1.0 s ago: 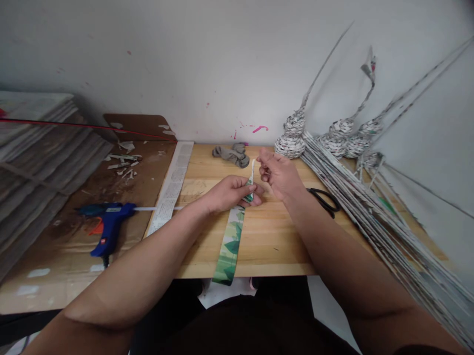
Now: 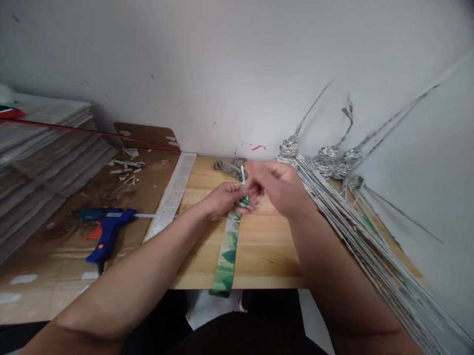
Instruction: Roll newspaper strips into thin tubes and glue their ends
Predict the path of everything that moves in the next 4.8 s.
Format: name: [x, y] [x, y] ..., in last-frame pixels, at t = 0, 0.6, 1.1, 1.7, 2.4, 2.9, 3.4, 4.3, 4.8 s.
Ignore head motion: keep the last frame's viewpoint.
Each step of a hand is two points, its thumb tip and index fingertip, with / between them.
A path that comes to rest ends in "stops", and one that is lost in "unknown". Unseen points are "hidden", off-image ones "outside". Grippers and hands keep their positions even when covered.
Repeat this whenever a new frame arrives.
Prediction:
left hand: [253, 189]/[254, 198] [260, 198]/[257, 201] [260, 198]/[257, 202] [261, 196]/[259, 202] [261, 196]/[259, 202] [260, 197]/[259, 203] [260, 197]/[258, 204] [263, 201]/[262, 206] [262, 204]/[261, 204]
right hand: [246, 178]/[243, 193] [244, 180]/[245, 184] [245, 178]/[245, 184] [247, 174]/[254, 183] [249, 174]/[254, 182] [248, 173]/[259, 183] [249, 176]/[245, 181] [249, 175]/[256, 185] [248, 176]/[254, 184]

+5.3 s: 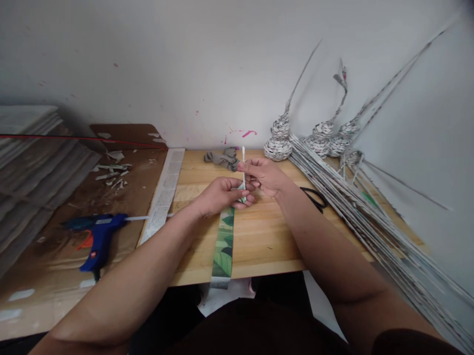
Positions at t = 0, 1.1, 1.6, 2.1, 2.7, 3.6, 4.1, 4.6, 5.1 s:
left hand: [254, 193]/[255, 190] [254, 192]/[253, 193] [255, 190]/[252, 195] [253, 188]/[251, 193] [253, 188]/[251, 194] [254, 188]/[253, 194] [254, 187]/[253, 193] [249, 184]/[251, 191] [248, 182]/[247, 190]
right hand: [238, 163]/[245, 172] [236, 164]/[249, 172] [237, 167]/[237, 173] [237, 168]/[243, 173] [237, 168]/[237, 173] [237, 166]/[244, 174] [245, 153]/[240, 165] [220, 159]/[221, 161] [241, 162]/[238, 166]

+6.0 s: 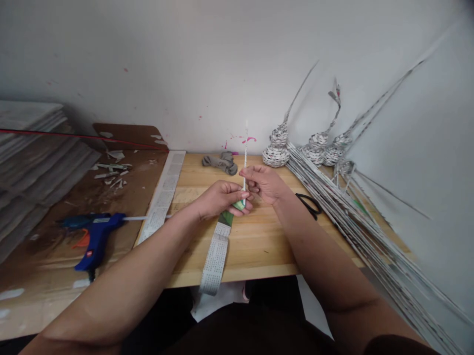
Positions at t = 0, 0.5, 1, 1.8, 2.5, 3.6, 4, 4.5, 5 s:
green-printed newspaper strip: [230, 213] [230, 214] [230, 214] [231, 213] [232, 212] [239, 218] [239, 219] [240, 216] [239, 211]
left hand: [253, 193]/[251, 201] [252, 193]/[250, 200] [253, 194]/[251, 201] [254, 197]/[251, 202] [254, 198]/[252, 204] [258, 205]/[257, 212] [259, 206]/[258, 212] [257, 203]/[256, 209] [255, 200]/[253, 205]
right hand: [241, 169]/[245, 177] [243, 169]/[242, 176] [243, 172]/[239, 178] [243, 172]/[242, 178] [245, 167]/[245, 175] [252, 162]/[249, 170] [253, 163]/[250, 172] [250, 162]/[247, 172] [246, 168]/[248, 175]

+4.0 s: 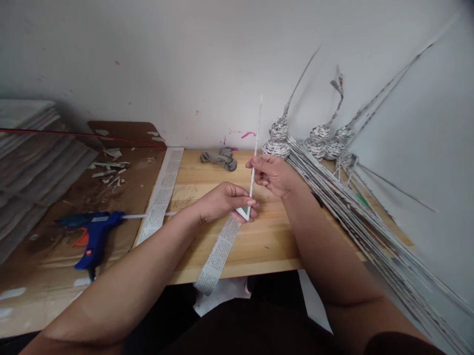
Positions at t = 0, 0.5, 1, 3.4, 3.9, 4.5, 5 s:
green-printed newspaper strip: [238, 215] [239, 212] [239, 207] [229, 187] [230, 186] [229, 193] [232, 193]
right hand: [251, 158]/[249, 167] [248, 157]/[246, 168] [245, 163]/[247, 170] [230, 170]/[239, 174] [233, 169]/[241, 173] [230, 176]/[238, 178] [229, 180]/[236, 181]

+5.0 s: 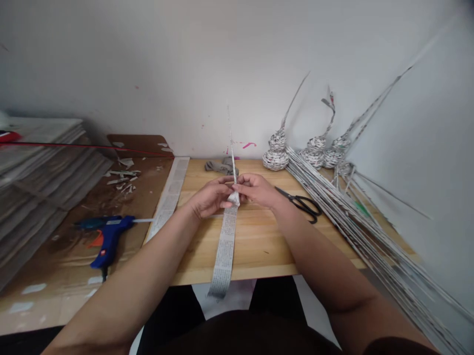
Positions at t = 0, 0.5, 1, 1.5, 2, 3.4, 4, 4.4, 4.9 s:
green-printed newspaper strip: [233, 199] [232, 202] [232, 205] [232, 203] [233, 203] [237, 215] stops
left hand: [234, 194]/[238, 180] [239, 194]/[243, 189] [243, 199]/[243, 195] [244, 199]/[240, 196] [243, 195]/[241, 197] [250, 207]/[248, 215] stops
right hand: [231, 187]/[238, 188] [231, 187]/[236, 189] [231, 185]/[236, 189] [232, 184]/[235, 188] [233, 184]/[235, 188] [244, 170]/[242, 178] [243, 171]/[243, 180] [242, 170]/[249, 182] [241, 174]/[241, 182]

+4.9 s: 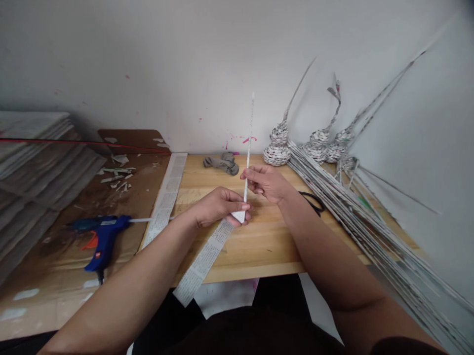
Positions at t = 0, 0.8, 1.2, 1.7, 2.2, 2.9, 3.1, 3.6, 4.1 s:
green-printed newspaper strip: [239, 215] [239, 216] [238, 213] [238, 212] [230, 198] [232, 202] [235, 206] [237, 209] [238, 211]
left hand: [253, 207]/[252, 214] [253, 208]/[250, 214] [252, 206]/[249, 213] [250, 204]/[249, 210] [239, 187]/[243, 190] [243, 191]/[243, 196] [246, 195]/[245, 200] [248, 201]/[246, 206] [249, 202]/[247, 207]
right hand: [242, 170]/[243, 179] [243, 173]/[241, 181] [239, 170]/[242, 178] [240, 173]/[240, 180] [222, 166]/[223, 164] [241, 161]/[235, 168] [240, 165]/[230, 173] [239, 163]/[236, 172] [240, 165]/[237, 171]

